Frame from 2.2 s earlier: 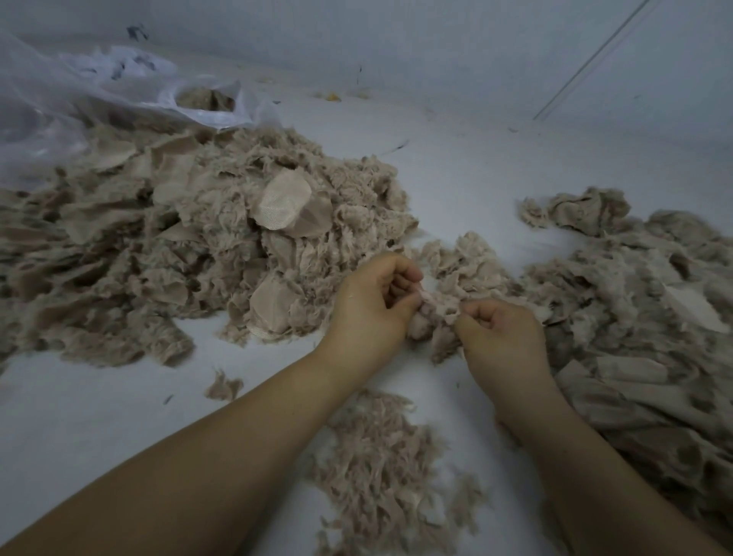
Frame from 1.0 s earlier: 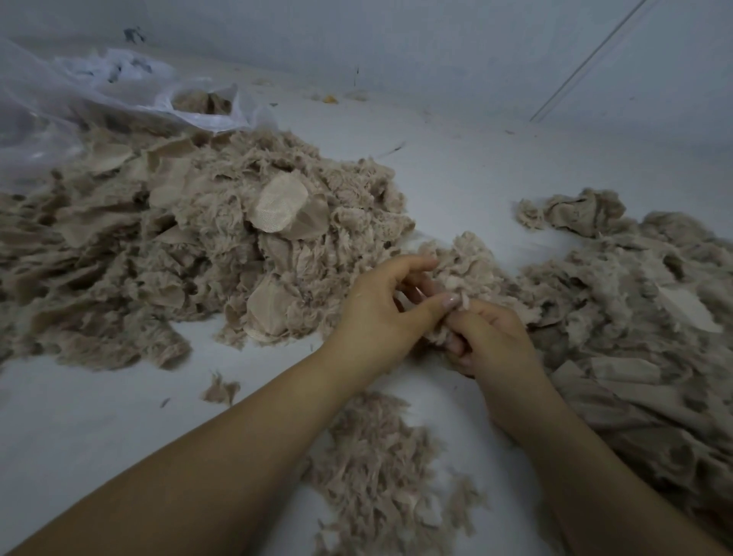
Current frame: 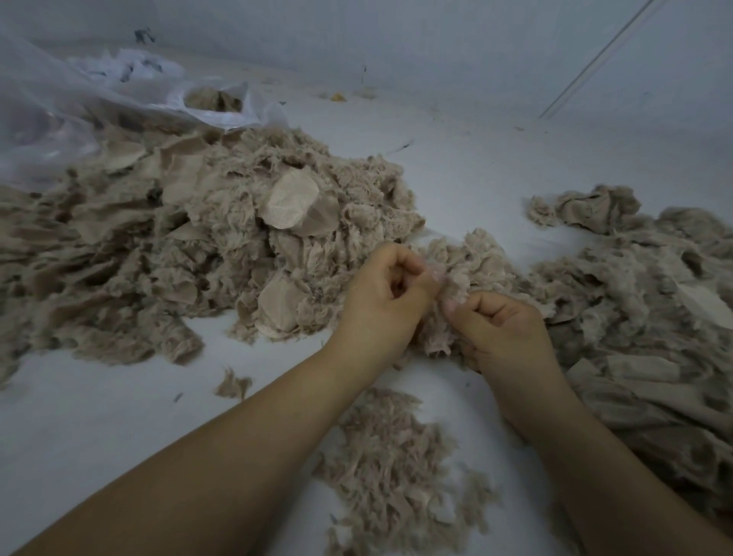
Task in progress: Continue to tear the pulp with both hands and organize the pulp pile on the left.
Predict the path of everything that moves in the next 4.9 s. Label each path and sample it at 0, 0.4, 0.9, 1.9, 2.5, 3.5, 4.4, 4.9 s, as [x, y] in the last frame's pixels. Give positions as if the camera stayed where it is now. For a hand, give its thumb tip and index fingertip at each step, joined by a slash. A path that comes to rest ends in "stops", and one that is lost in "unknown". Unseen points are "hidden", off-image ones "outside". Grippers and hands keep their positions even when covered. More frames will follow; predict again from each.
left hand: [441, 269]/[428, 279] [439, 309]/[426, 313] [433, 284]/[430, 298] [432, 370]/[404, 362] [345, 281]/[353, 282] [445, 307]/[418, 313] [427, 293]/[428, 310] [430, 303]/[406, 296]
right hand: [448, 294]/[458, 332] [446, 291]/[450, 336] [453, 296]/[467, 336] [444, 294]/[448, 339] [463, 290]/[435, 308] [437, 308]/[436, 330] [442, 298]/[461, 334] [465, 293]/[453, 316]

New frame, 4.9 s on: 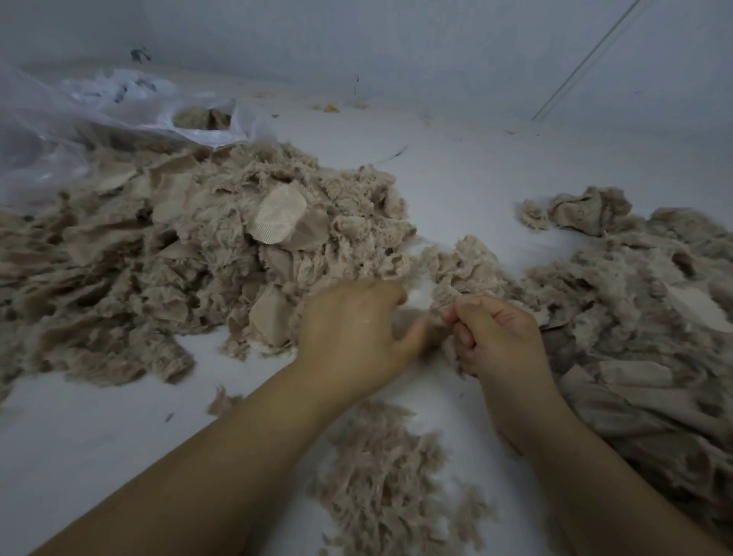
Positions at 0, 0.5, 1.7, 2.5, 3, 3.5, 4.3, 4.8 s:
beige pulp piece: [426, 324] [420, 301] [443, 335] [427, 329] [435, 325] hidden hidden hidden
left hand: [421, 313]/[397, 306] [392, 284]/[397, 298] [408, 315]/[429, 309] [404, 284]/[408, 291] [430, 313]/[409, 311] [328, 282]/[334, 284] [412, 304]/[432, 298] [436, 305]/[437, 312]
right hand: [457, 301]/[445, 325] [453, 309]/[453, 337] [446, 300]/[441, 331] [437, 305]/[433, 338] [448, 294]/[441, 336] [466, 298]/[441, 300] [452, 301]/[442, 329] [449, 291]/[462, 341]

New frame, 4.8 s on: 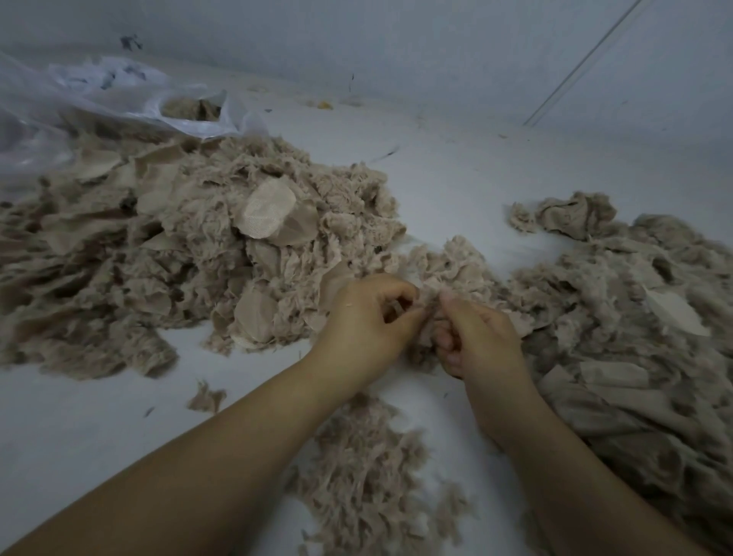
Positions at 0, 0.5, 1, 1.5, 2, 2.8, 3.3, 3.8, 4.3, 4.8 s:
left hand: [422, 304]/[423, 311] [406, 296]/[407, 306] [420, 317]/[429, 317] [400, 280]/[408, 317] [426, 349]/[402, 359] [319, 274]/[321, 278] [405, 288]/[407, 297] [422, 298]/[413, 300] [405, 295]/[405, 309] [419, 370]/[406, 353]
right hand: [436, 290]/[447, 340] [432, 299]/[423, 329] [440, 287]/[452, 339] [411, 308]/[402, 316] [436, 292]/[436, 336] [444, 297]/[419, 302] [435, 303]/[423, 310] [418, 303]/[409, 334] [424, 299]/[418, 334] [436, 296]/[431, 331]

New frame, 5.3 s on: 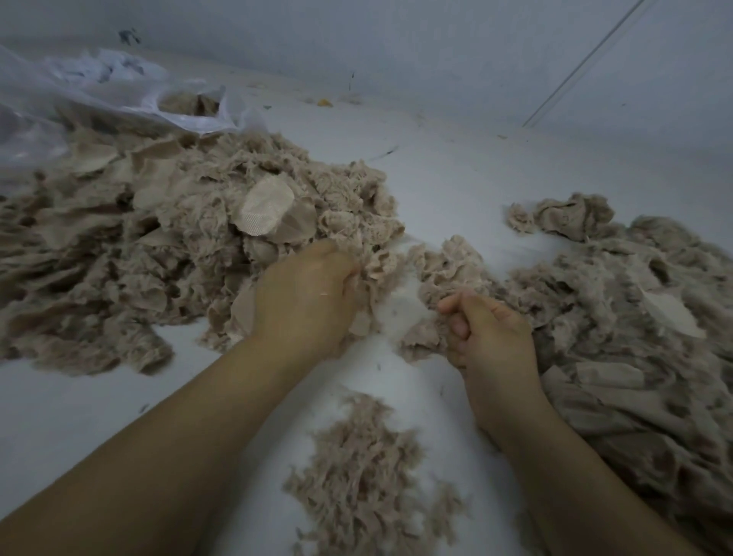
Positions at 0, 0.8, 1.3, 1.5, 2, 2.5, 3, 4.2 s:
beige pulp piece: [421, 337] [405, 317] [411, 307] [437, 328] [419, 318] [446, 297] [439, 308] hidden
left hand: [345, 273]/[351, 280] [390, 272]/[402, 291] [406, 294]/[411, 298] [428, 309]/[430, 314] [392, 283]/[392, 292] [394, 281]/[403, 299] [430, 294]/[414, 289] [440, 304]/[440, 303]
right hand: [462, 292]/[441, 311] [423, 303]/[425, 332] [431, 286]/[422, 332] [429, 295]/[426, 334] [420, 305]/[406, 316] [461, 287]/[469, 320] [449, 292]/[457, 329] [469, 292]/[458, 271]

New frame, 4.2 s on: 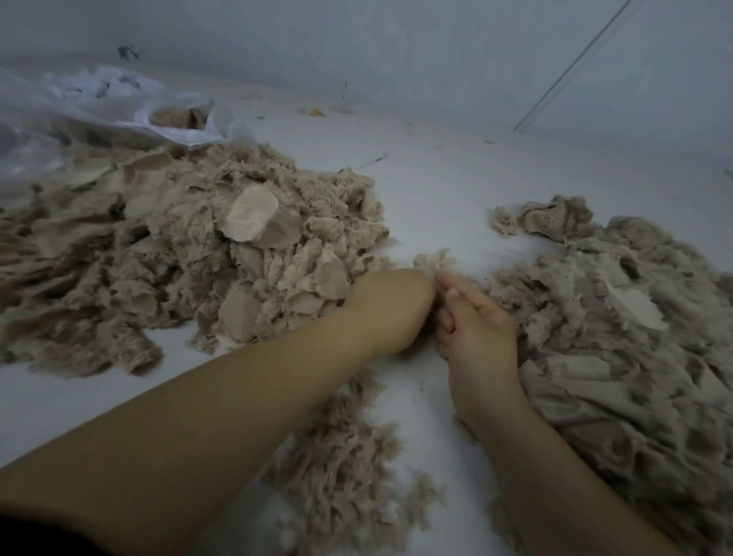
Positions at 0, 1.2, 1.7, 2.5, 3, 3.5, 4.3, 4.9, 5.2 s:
flat beige pulp flake: hidden [414, 331] [399, 340] [396, 334] [400, 336] [404, 335] [411, 328] [343, 282] [314, 262]
left hand: [421, 305]/[422, 304] [414, 334]/[415, 345] [403, 304]/[410, 318] [384, 291]/[385, 318] [397, 303]/[402, 323] [394, 295]/[399, 322] [392, 284]/[410, 296] [330, 278]/[333, 269] [397, 318]/[407, 318]
right hand: [448, 292]/[437, 272] [420, 303]/[423, 325] [419, 307]/[410, 323] [428, 312]/[439, 337] [426, 314]/[442, 339] [429, 316]/[440, 340] [435, 313]/[442, 337] [425, 307]/[410, 292] [426, 305]/[414, 301]

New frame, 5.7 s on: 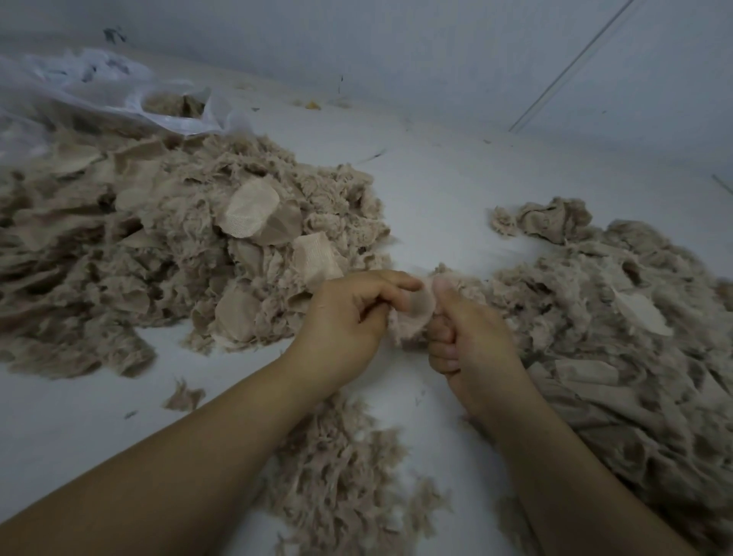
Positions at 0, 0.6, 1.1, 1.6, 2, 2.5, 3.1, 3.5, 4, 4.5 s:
beige pulp piece: [412, 312] [420, 307] [414, 328] hidden hidden hidden hidden hidden hidden hidden
beige pulp piece: hidden hidden hidden hidden hidden [425, 292] [410, 309] [408, 314] [415, 318] [409, 322]
left hand: [378, 305]/[406, 306] [403, 338]/[375, 362] [413, 308]/[390, 293] [320, 282]/[312, 274] [432, 305]/[445, 294] [407, 293]/[402, 304] [400, 287]/[411, 320] [396, 306]/[396, 321] [401, 290]/[407, 309] [401, 296]/[412, 303]
right hand: [432, 280]/[433, 315] [429, 291]/[428, 323] [414, 301]/[409, 319] [446, 287]/[439, 285] [447, 290]/[440, 295] [437, 293]/[441, 282] [406, 299]/[414, 316] [423, 302]/[423, 313] [420, 298]/[416, 310] [408, 298]/[413, 323]

